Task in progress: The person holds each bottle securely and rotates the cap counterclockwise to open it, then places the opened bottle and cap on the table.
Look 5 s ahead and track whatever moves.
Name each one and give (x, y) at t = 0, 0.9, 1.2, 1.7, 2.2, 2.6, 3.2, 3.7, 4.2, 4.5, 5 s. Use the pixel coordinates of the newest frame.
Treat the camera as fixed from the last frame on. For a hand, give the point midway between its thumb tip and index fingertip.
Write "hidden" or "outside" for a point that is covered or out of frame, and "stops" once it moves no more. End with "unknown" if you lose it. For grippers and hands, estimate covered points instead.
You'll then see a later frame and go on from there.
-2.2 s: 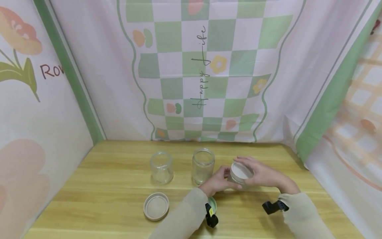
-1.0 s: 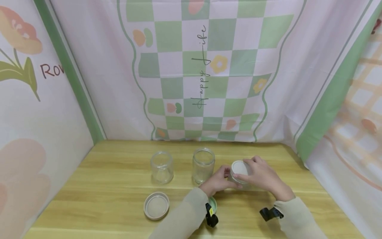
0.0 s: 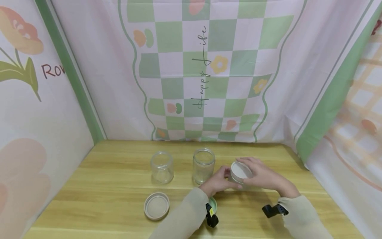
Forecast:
white jar lid: (241, 171) (241, 170) (241, 170) (244, 169) (249, 172) (253, 189) (250, 205) (249, 208) stops
right hand: (246, 170) (243, 169) (243, 167) (247, 167) (252, 171) (259, 186) (261, 202) (258, 206) (257, 207) (257, 203) (255, 195)

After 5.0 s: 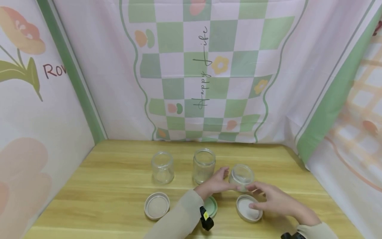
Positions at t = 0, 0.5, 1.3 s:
left hand: (243, 177) (241, 180) (214, 166)
right hand: (255, 196) (255, 189) (260, 181)

